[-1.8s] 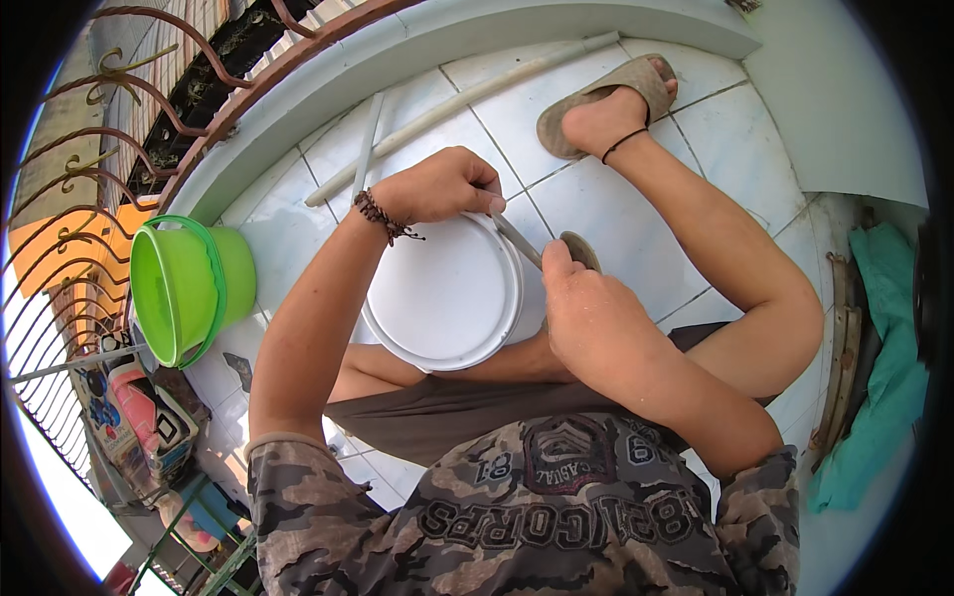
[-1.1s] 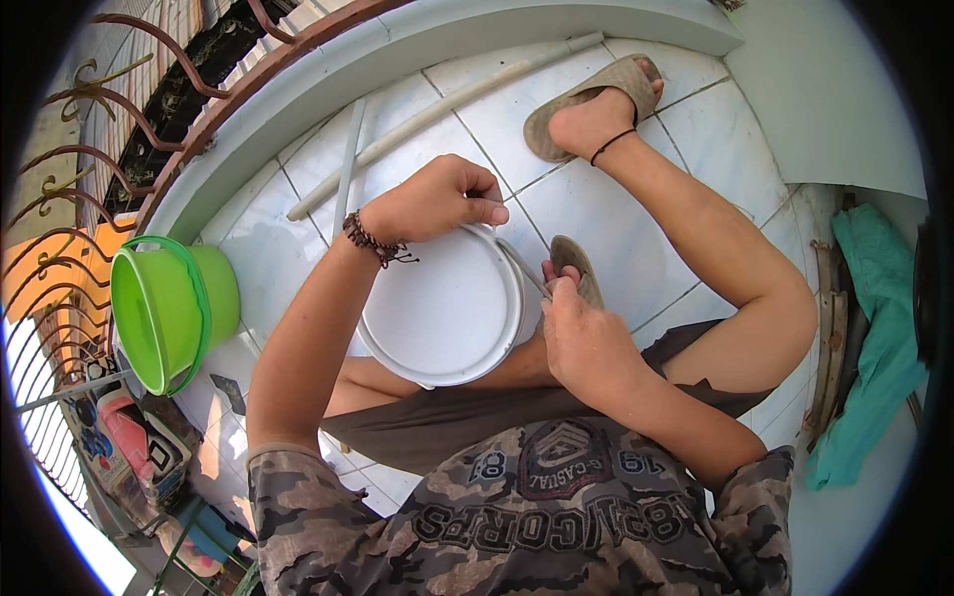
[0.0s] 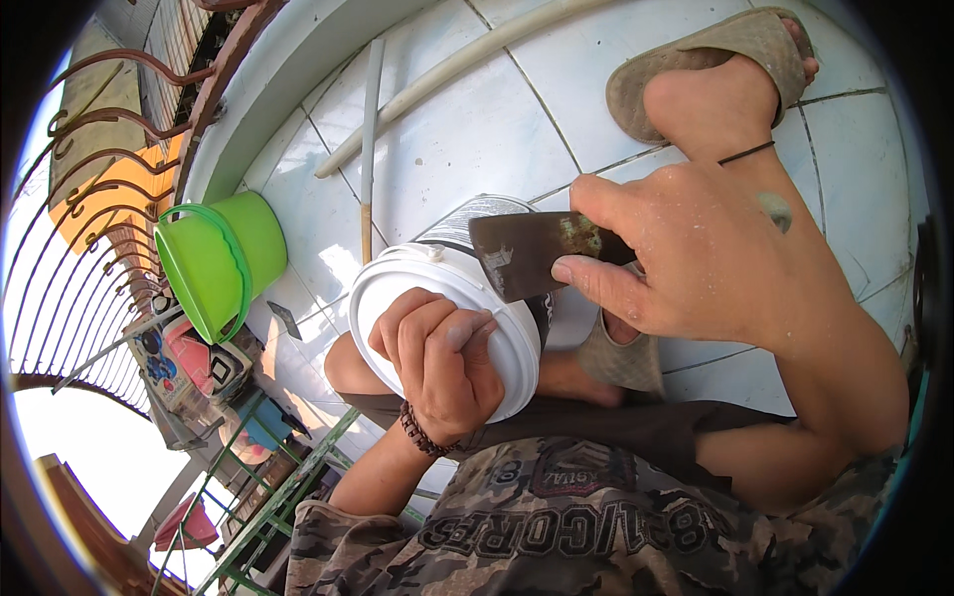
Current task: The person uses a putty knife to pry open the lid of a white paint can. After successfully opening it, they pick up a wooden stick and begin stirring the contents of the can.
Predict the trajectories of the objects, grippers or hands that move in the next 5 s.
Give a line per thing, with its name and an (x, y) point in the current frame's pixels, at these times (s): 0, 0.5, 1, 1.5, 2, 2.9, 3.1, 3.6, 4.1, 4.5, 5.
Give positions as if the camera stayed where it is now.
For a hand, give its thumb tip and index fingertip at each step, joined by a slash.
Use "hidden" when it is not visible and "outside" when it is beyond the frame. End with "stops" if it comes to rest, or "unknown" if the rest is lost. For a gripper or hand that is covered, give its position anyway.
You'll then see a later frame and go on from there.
white lidded paint can: (450, 316) (449, 316) (452, 313) (454, 327) (449, 353) (441, 346) (445, 347) (456, 324) (470, 300) (434, 346) (434, 346)
putty knife with pale handle: (574, 246) (574, 248) (532, 275) (590, 212) (609, 156) (598, 251) stops
black-handled metal pincers: hidden hidden hidden hidden hidden hidden hidden hidden hidden (472, 547) (504, 516)
left hand: (474, 318)/(475, 313) (471, 317)/(470, 314) (478, 318)/(482, 309) (491, 311)/(483, 308) (519, 293)/(500, 297) (463, 247)/(461, 237) (464, 246)/(462, 236) (492, 211)/(470, 200) (504, 186)/(485, 185) (351, 329)/(357, 334) (516, 485)/(515, 496)
right hand: (576, 269)/(618, 231) (586, 280)/(619, 244) (547, 315)/(603, 288) (591, 237)/(636, 208) (619, 166)/(634, 150) (542, 246)/(534, 254) (566, 263)/(555, 275) (563, 241)/(556, 254) (600, 220)/(596, 230) outside outside

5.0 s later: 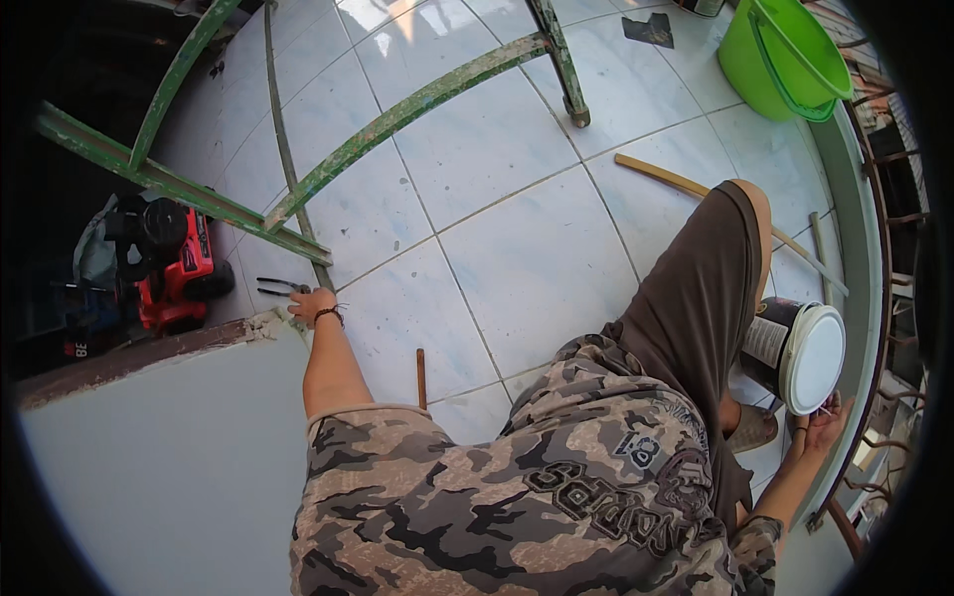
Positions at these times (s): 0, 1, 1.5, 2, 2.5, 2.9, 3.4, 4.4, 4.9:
white lidded paint can: (796, 355) (796, 355) (796, 355) (797, 339) (796, 332) (797, 333) (787, 329) (797, 333) (795, 338)
black-handled metal pincers: (285, 288) (617, 330) hidden (801, 488) (823, 452) (832, 447) (830, 450) (803, 497) (797, 447)
left hand: (323, 283)/(301, 285) (500, 272)/(498, 267) (861, 383)/(862, 369) (766, 375)/(803, 335) (759, 370)/(799, 338) (761, 373)/(801, 342) (812, 367)/(823, 340) (780, 375)/(811, 327) (752, 372)/(801, 334)
right hand: (851, 407)/(834, 397) (785, 394)/(799, 381) (780, 403)/(803, 413) (730, 491)/(723, 502) (762, 481)/(770, 474) (780, 472)/(783, 472) (785, 474)/(791, 469) (769, 465)/(757, 470) (736, 437)/(741, 440)

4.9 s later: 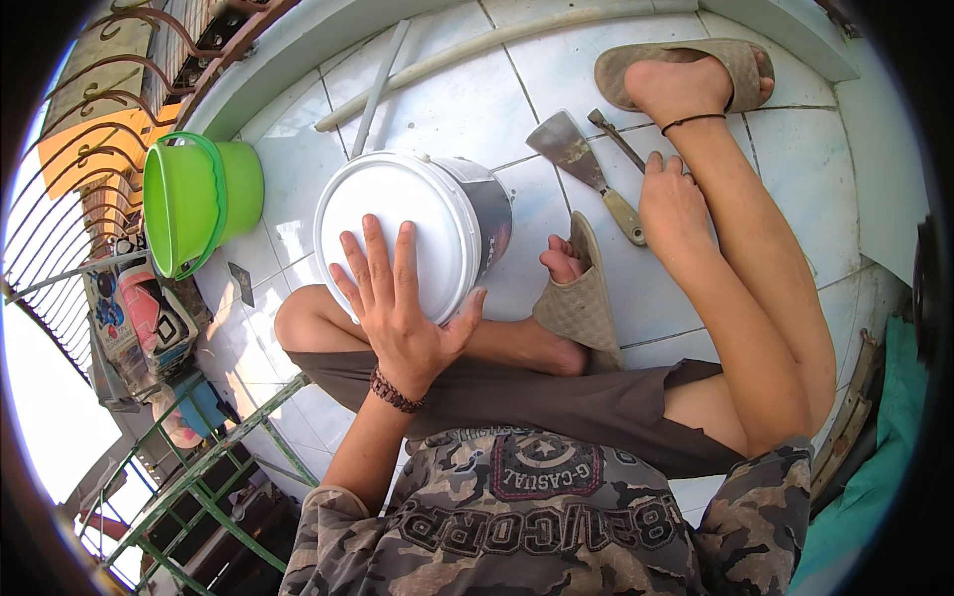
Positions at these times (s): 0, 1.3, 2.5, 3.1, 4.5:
putty knife with pale handle: (593, 179) (600, 167) (501, 271) (469, 242) (550, 227)
black-handled metal pincers: (634, 156) (612, 161) stops
left hand: (473, 287)/(405, 220) (477, 292)/(419, 222) (388, 205)/(345, 158) stops
right hand: (654, 185)/(663, 171) (622, 188)/(632, 180) (514, 322)/(520, 267) (480, 316)/(500, 264) (536, 243)/(525, 242)

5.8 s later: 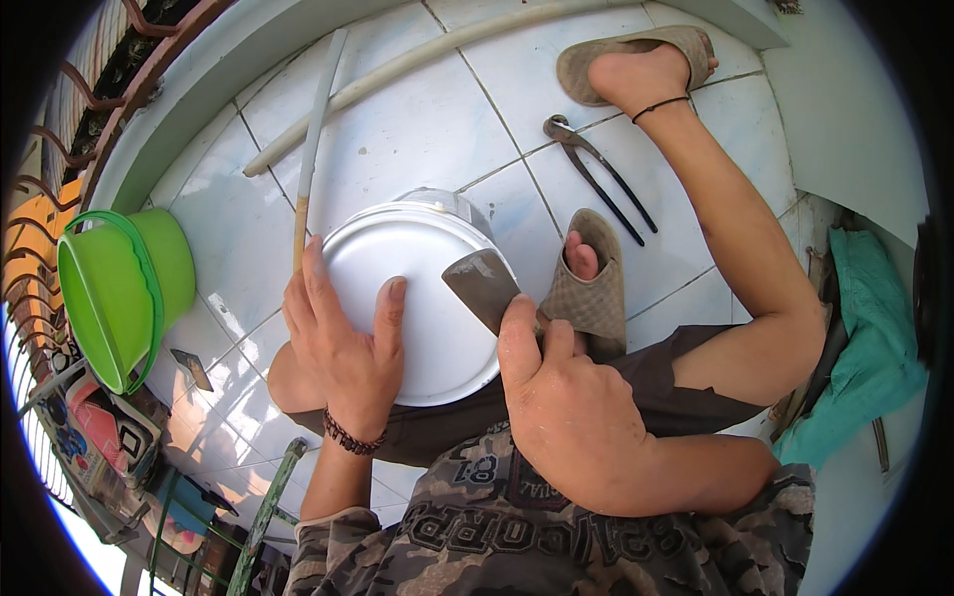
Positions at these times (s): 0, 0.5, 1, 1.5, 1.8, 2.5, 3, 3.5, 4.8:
putty knife with pale handle: (514, 316) (539, 265) (593, 215) (532, 242) (563, 221) (546, 215) (534, 212) (535, 224) (507, 321)
left hand: (393, 283)/(311, 244) (395, 279)/(315, 240) (387, 269)/(312, 233) (380, 269)/(309, 233) (380, 273)/(309, 240) (373, 283)/(299, 246) (372, 282)/(301, 244) (372, 284)/(300, 245) (396, 304)/(316, 270)
right hand: (536, 367)/(531, 303) (552, 316)/(561, 277) (576, 237)/(549, 221) (561, 284)/(564, 258) (551, 248)/(564, 230) (527, 228)/(545, 210) (520, 214)/(542, 200) (513, 230)/(530, 221) (530, 360)/(521, 284)

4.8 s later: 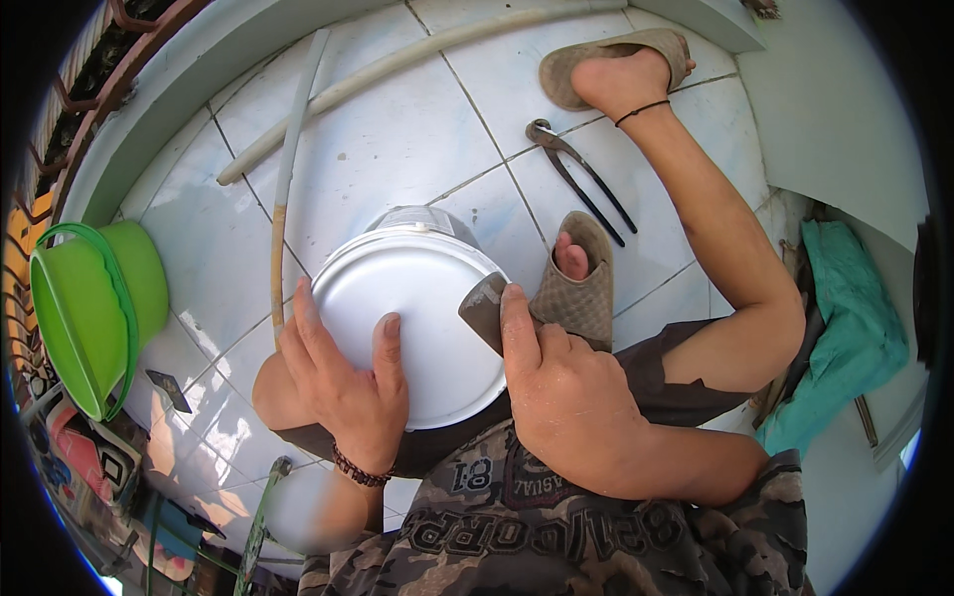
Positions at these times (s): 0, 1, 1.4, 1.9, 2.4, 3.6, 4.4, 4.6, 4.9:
putty knife with pale handle: (504, 328) (591, 258) (567, 222) (547, 222) (564, 321) (574, 322) (562, 292) (577, 312) (587, 331)
left hand: (387, 314)/(302, 281) (377, 308)/(299, 278) (366, 305)/(293, 279) (358, 308)/(287, 285) (358, 305)/(287, 282) (359, 299)/(285, 277) (380, 309)/(292, 275) (478, 384)/(429, 321) (493, 357)/(458, 301)
right hand: (528, 366)/(517, 290) (535, 270)/(564, 270) (530, 242)/(526, 241) (519, 246)/(518, 241) (537, 312)/(548, 295) (545, 313)/(547, 314) (537, 283)/(527, 298) (542, 301)/(537, 305) (565, 313)/(558, 319)

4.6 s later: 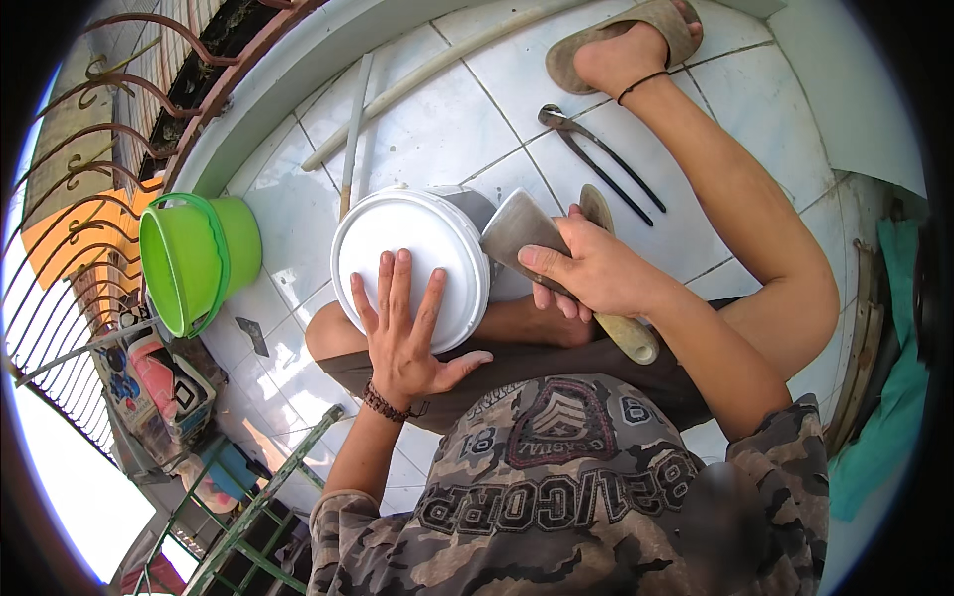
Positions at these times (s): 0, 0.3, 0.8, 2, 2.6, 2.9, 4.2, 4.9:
white lidded paint can: (413, 270) (425, 257) (425, 254) (445, 242) (447, 240) (454, 236) (452, 245) (444, 246)
putty knife with pale handle: (563, 271) (570, 289) (567, 352) (602, 274) (584, 273) (588, 260) (584, 315) (600, 280)
left hand: (472, 329)/(423, 261) (494, 310)/(450, 249) (477, 304)/(447, 258) (505, 280)/(467, 237) (484, 280)/(460, 235) (459, 215)/(473, 164) (467, 228)/(497, 173) (473, 230)/(496, 173)
right hand: (519, 252)/(530, 263) (538, 264)/(548, 277) (502, 267)/(525, 260) (563, 242)/(569, 247) (540, 231)/(565, 241) (546, 228)/(563, 238) (557, 270)/(573, 271) (566, 258)/(565, 250)

